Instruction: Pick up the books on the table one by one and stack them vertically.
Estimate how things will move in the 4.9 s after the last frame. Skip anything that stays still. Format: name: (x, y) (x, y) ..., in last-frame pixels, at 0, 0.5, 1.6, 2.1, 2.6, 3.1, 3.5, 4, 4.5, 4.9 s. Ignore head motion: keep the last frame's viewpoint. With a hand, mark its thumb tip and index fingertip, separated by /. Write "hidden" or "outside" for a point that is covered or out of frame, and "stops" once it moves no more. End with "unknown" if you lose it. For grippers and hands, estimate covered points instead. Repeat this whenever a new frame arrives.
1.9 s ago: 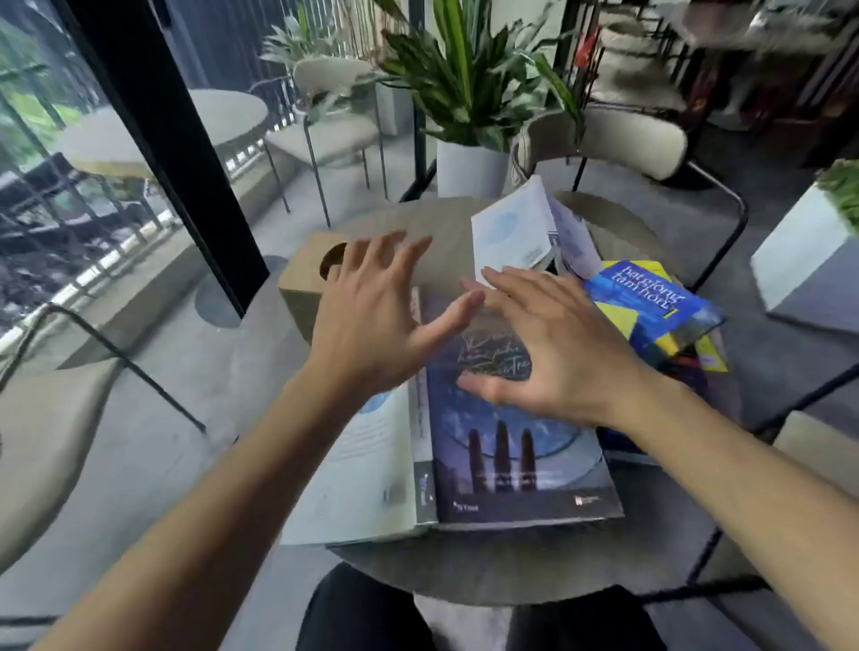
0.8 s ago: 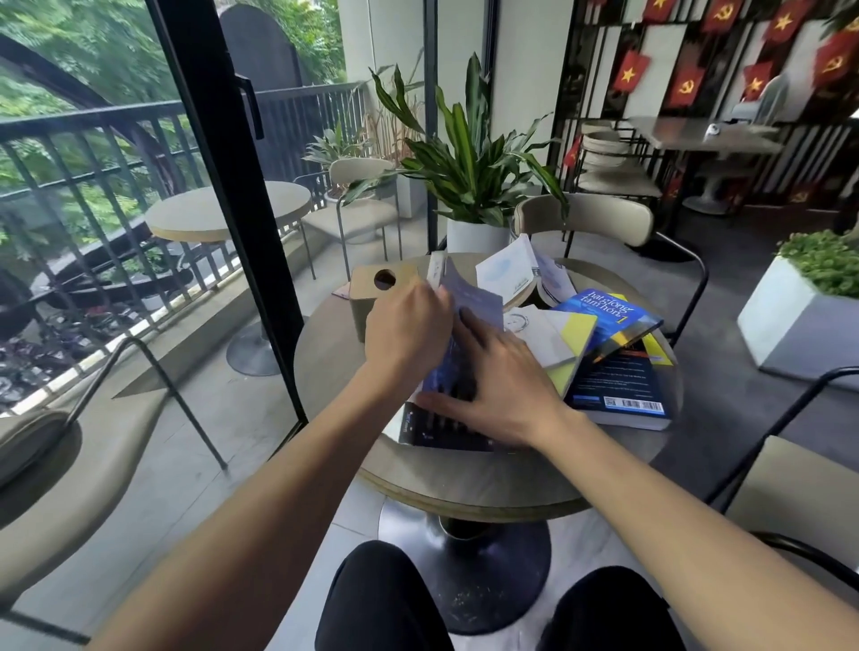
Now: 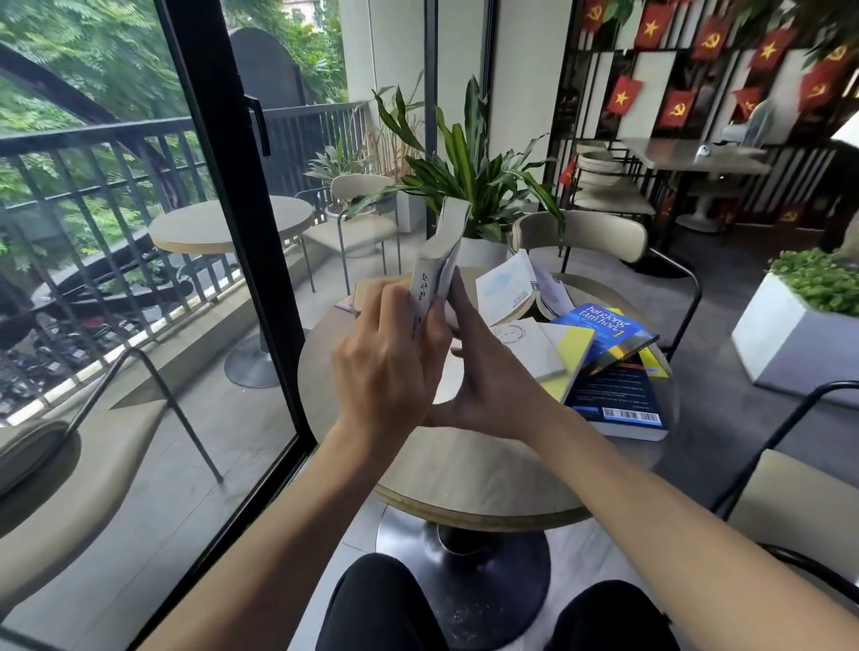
grey-spined book with dark blue front cover: (435, 289) (453, 318) (437, 317) (450, 313) (445, 314) (439, 324) (438, 326) (440, 327) (448, 328) (449, 322)
thin white book with line drawing: (523, 350) (523, 350) (493, 356) (479, 337) (465, 314) (456, 325) (458, 329) (460, 329) (467, 328) (467, 323)
white and pale yellow book: (560, 364) (560, 364) (560, 364) (560, 364) (560, 364) (513, 369) (518, 373) (515, 324) (484, 338) (479, 335)
left hand: (428, 292)/(413, 309) (461, 339)/(444, 315) (438, 335)/(429, 331) (455, 335)/(437, 323) (477, 370)/(443, 304) (464, 366)/(427, 308) (465, 364)/(429, 308) (463, 366)/(431, 311) (480, 384)/(440, 301) (491, 384)/(447, 300)
right hand: (399, 406)/(457, 264) (425, 417)/(458, 295) (504, 347)/(555, 339) (477, 279)/(477, 274) (421, 341)/(451, 265) (499, 370)/(554, 323) (507, 378)/(595, 337) (530, 310)/(554, 313) (482, 349)/(490, 343) (473, 361)/(476, 340)

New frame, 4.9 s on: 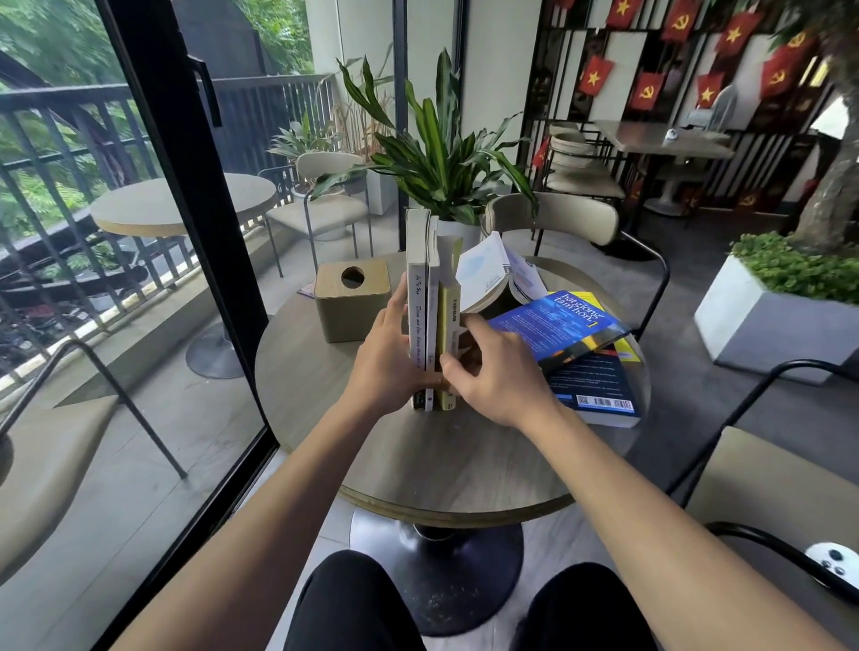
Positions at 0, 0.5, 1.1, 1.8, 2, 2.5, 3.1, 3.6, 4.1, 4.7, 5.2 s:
grey-spined book with dark blue front cover: (417, 309) (416, 305) (416, 303) (423, 303) (424, 304) (422, 305) (428, 287) (424, 286) (425, 285) (415, 286) (426, 285)
thin white book with line drawing: (432, 313) (431, 309) (432, 307) (439, 308) (440, 308) (438, 308) (442, 291) (440, 289) (440, 288) (429, 288) (441, 289)
white and pale yellow book: (450, 322) (446, 323) (446, 320) (452, 320) (454, 320) (451, 318) (455, 300) (453, 301) (453, 300) (445, 301) (453, 301)
bright blue book: (556, 329) (556, 329) (541, 335) (484, 299) (475, 296) (467, 301) (468, 283) (468, 280) (468, 281) (456, 281) (468, 282)
pale lavender book: (498, 273) (498, 273) (498, 273) (498, 273) (498, 273) (498, 273) (498, 273) (494, 262) (497, 257) (486, 310) (487, 300)
left hand: (463, 374)/(416, 285) (462, 379)/(415, 303) (462, 378)/(415, 307) (490, 388)/(413, 303) (490, 387)/(415, 303) (470, 367)/(410, 302) (473, 350)/(419, 287) stops
right hand: (443, 351)/(447, 328) (492, 326)/(519, 278) (551, 329)/(624, 300) (490, 286)/(495, 289) (463, 303)/(473, 276) (485, 291)/(469, 274) (478, 286)/(464, 275) (479, 288)/(513, 258) (515, 264)/(511, 269) (481, 318)/(485, 309) (474, 286)/(482, 301)

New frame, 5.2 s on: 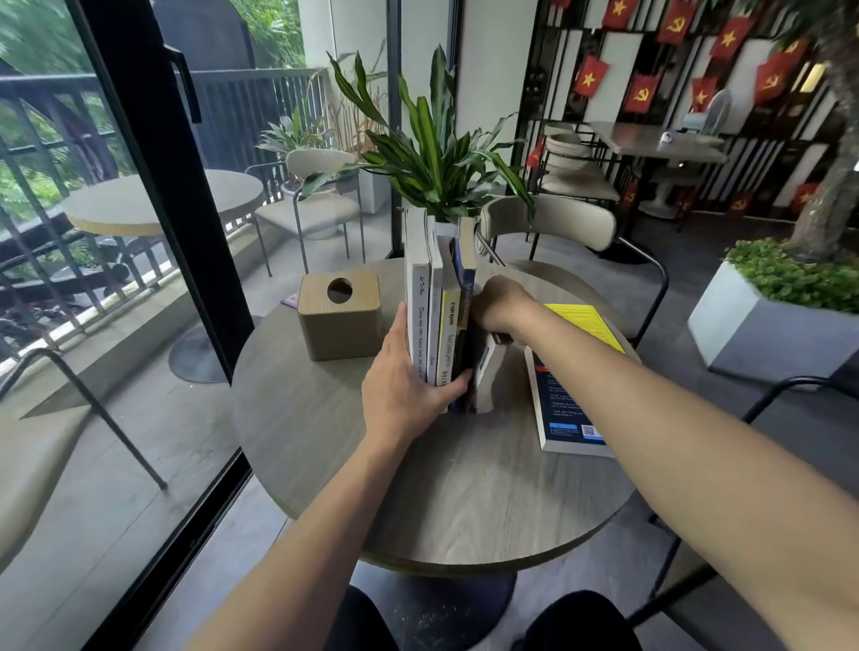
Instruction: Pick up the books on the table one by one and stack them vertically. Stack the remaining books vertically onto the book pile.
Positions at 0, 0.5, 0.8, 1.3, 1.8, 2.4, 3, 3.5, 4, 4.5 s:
pale lavender book: (489, 336) (497, 292) (486, 307) (477, 307) (478, 306) (494, 306) (492, 304) stops
dark navy book with red stripe: (574, 400) (574, 400) (574, 400) (574, 400) (574, 400) (581, 395) (550, 333) (508, 316) (503, 327) (497, 326)
left hand: (471, 370)/(404, 304) (480, 370)/(404, 304) (482, 377)/(405, 305) (486, 376)/(408, 304) (478, 351)/(398, 303) (481, 351)/(406, 304) (482, 353)/(406, 304) (487, 358)/(415, 303) (501, 366)/(416, 298) (504, 368)/(407, 307)
right hand: (470, 304)/(479, 321) (491, 332)/(485, 314) (464, 360)/(457, 331) (449, 363)/(451, 310) (497, 334)/(504, 294) (536, 369)/(607, 353) (548, 297)/(581, 293) (491, 307)/(504, 282) (492, 319)/(492, 291) (529, 308)/(519, 303)

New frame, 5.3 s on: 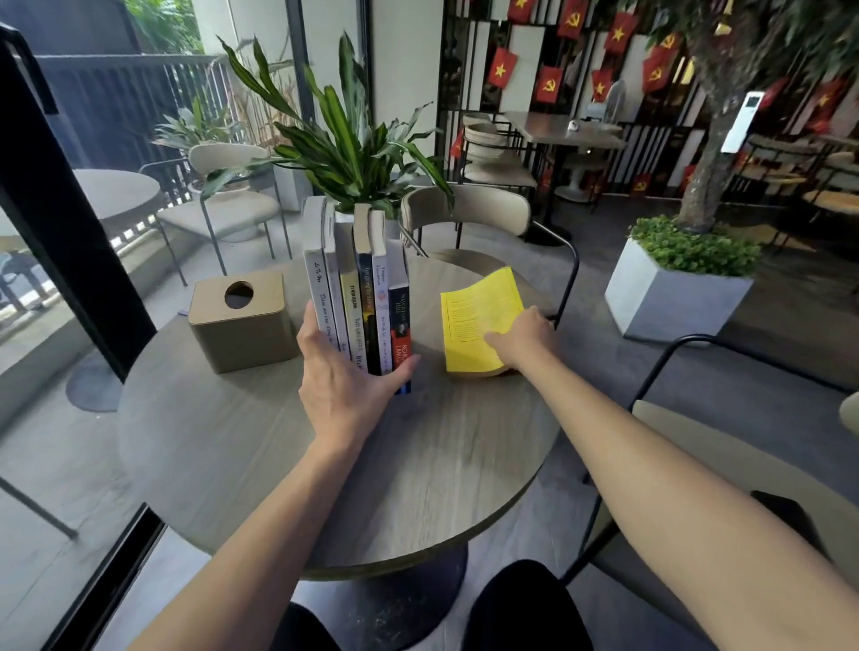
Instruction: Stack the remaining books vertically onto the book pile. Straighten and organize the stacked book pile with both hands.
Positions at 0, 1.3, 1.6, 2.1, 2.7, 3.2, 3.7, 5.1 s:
white and pale yellow book: (352, 306) (354, 309) (352, 308) (338, 299) stops
bright blue book: (366, 295) (368, 299) (366, 297) (353, 288) stops
pale lavender book: (383, 297) (383, 301) (380, 299) (367, 290) stops
dark navy book with red stripe: (400, 315) (397, 317) (396, 315) (383, 305) stops
bright yellow book: (481, 323) (409, 298) (407, 294) (394, 282) (394, 277) (394, 279) (399, 279) (401, 283)
left hand: (414, 359)/(316, 308) (367, 362)/(326, 294) (369, 355)/(318, 281) (355, 345)/(317, 274) (362, 339)/(330, 282) (365, 334)/(321, 289) (366, 336)/(321, 278) (370, 336)/(298, 271)
right hand: (482, 335)/(526, 320) (380, 373)/(395, 332) (360, 383)/(390, 317) (351, 368)/(380, 301) (367, 358)/(380, 300) (366, 360)/(377, 306) (366, 368)/(383, 324) (362, 360)/(416, 292)

